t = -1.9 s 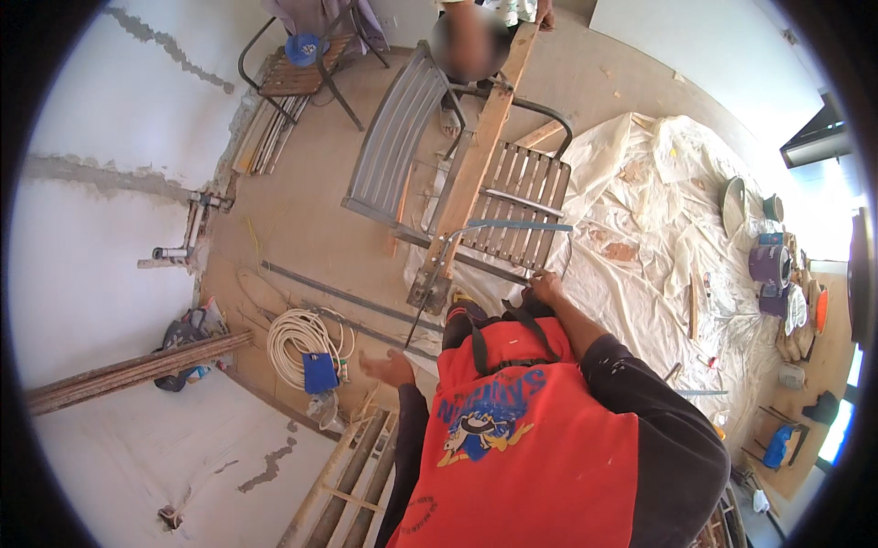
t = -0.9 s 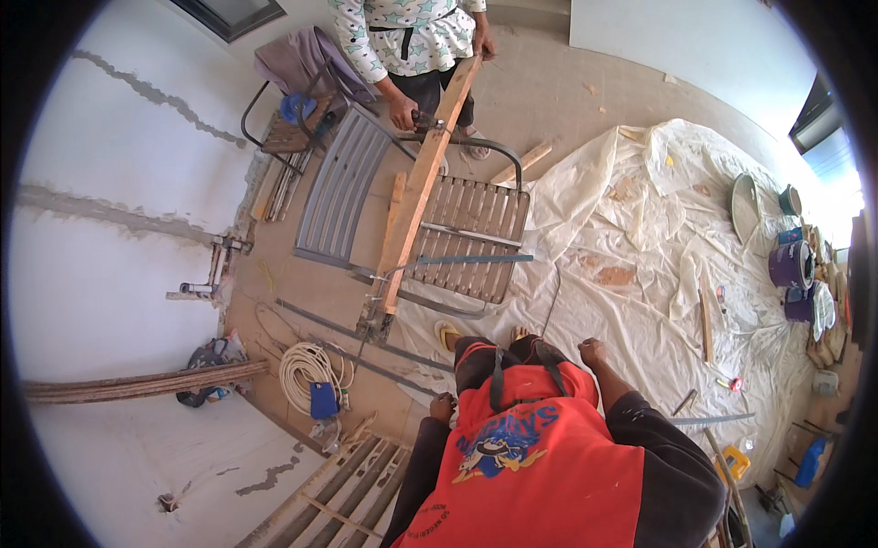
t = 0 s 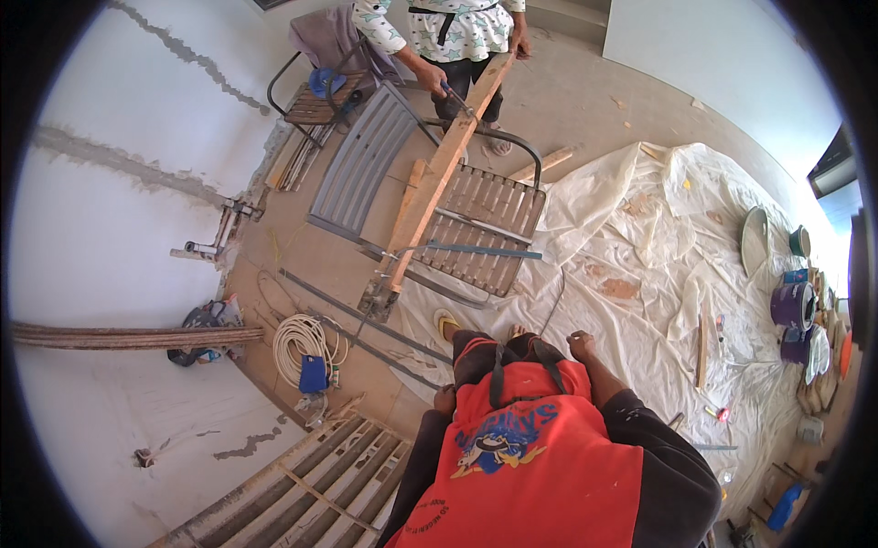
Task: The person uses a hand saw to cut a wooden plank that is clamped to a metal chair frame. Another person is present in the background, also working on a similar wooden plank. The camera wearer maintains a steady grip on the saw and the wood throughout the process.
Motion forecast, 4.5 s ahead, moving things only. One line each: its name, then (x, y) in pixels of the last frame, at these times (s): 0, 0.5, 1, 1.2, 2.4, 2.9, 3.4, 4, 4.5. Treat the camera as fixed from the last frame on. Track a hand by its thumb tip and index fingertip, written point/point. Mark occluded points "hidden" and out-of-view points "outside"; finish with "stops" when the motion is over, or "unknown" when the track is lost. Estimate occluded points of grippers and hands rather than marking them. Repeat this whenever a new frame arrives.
long wooden plank with metal jig: (435, 179) (435, 179) (435, 179) (435, 179) (429, 192) (437, 193) (431, 209) (434, 207) (423, 220)
thin bent metal rod: (556, 303) (556, 304) (555, 305) (555, 304) (545, 304) (535, 298) (518, 296) (518, 295) (516, 286)
left hand: (454, 387)/(452, 385) (453, 382)/(452, 380) (454, 385)/(452, 383) (455, 385)/(453, 382) (389, 326)/(351, 311) (395, 324)/(365, 305) (390, 333)/(363, 315) (386, 341)/(361, 322) (368, 364)/(342, 344)
right hand: (567, 338)/(571, 336) (567, 339)/(572, 337) (567, 337)/(572, 335) (567, 338)/(572, 336) (564, 328)/(570, 326) (528, 321)/(535, 318) (511, 318)/(519, 317) (506, 313)/(515, 313) (498, 313)/(507, 311)

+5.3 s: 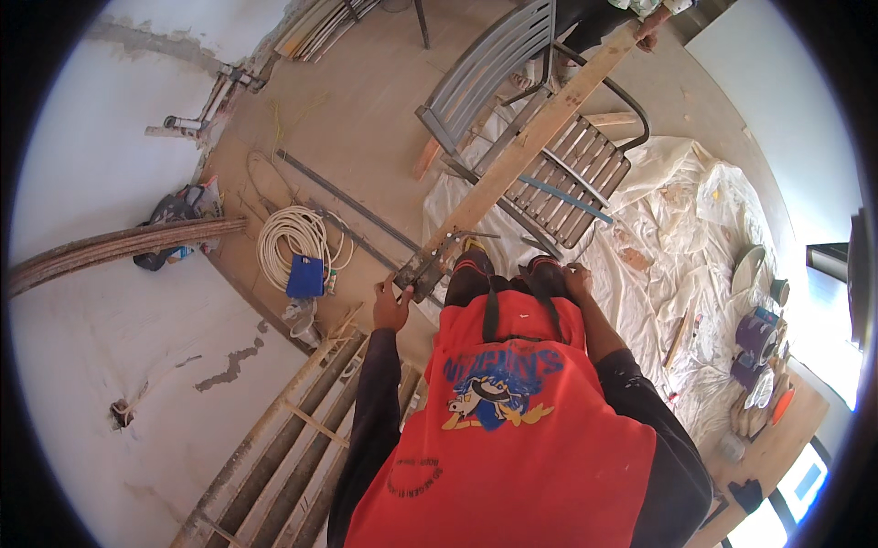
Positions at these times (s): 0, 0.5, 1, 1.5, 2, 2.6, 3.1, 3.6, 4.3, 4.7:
thin bent metal rod: (586, 247) (586, 247) (585, 265) stops
left hand: (415, 292)/(389, 272) (422, 293)/(394, 262) (436, 306)/(407, 275) (437, 299)/(400, 271) (410, 302)/(377, 301) (423, 335)/(402, 329) (417, 313)/(400, 293) (435, 300)/(411, 269) stops
right hand: (563, 268)/(567, 266) (554, 265)/(559, 261) (571, 290)/(575, 288) (574, 296)/(576, 294) (574, 304)/(576, 302) (569, 289)/(572, 285) (571, 292)/(574, 289) (579, 291)/(582, 288) (581, 292)/(584, 289) (570, 296)/(573, 293)

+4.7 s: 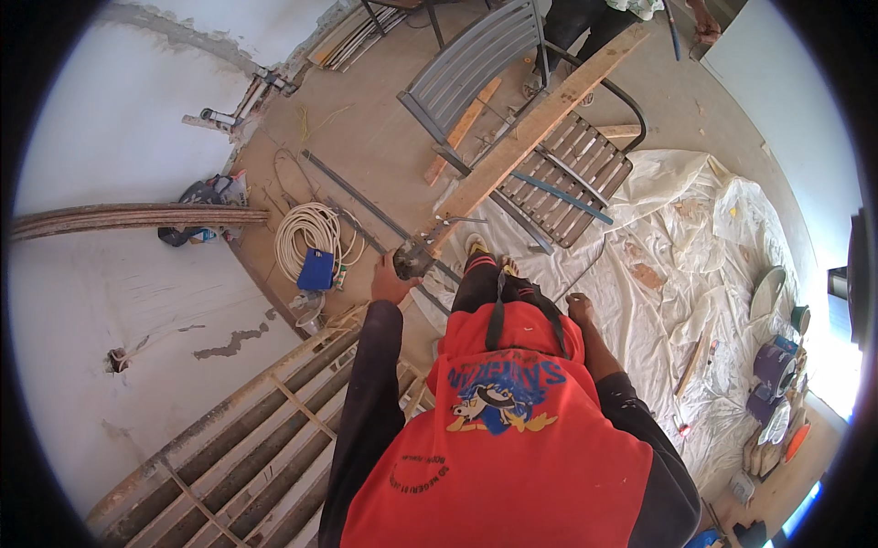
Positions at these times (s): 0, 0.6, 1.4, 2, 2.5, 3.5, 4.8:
long wooden plank with metal jig: (517, 145) (525, 133) (529, 125) (515, 135) (526, 120) (512, 137) (525, 133)
thin bent metal rod: (584, 270) (591, 270) (603, 269) (599, 272) stops

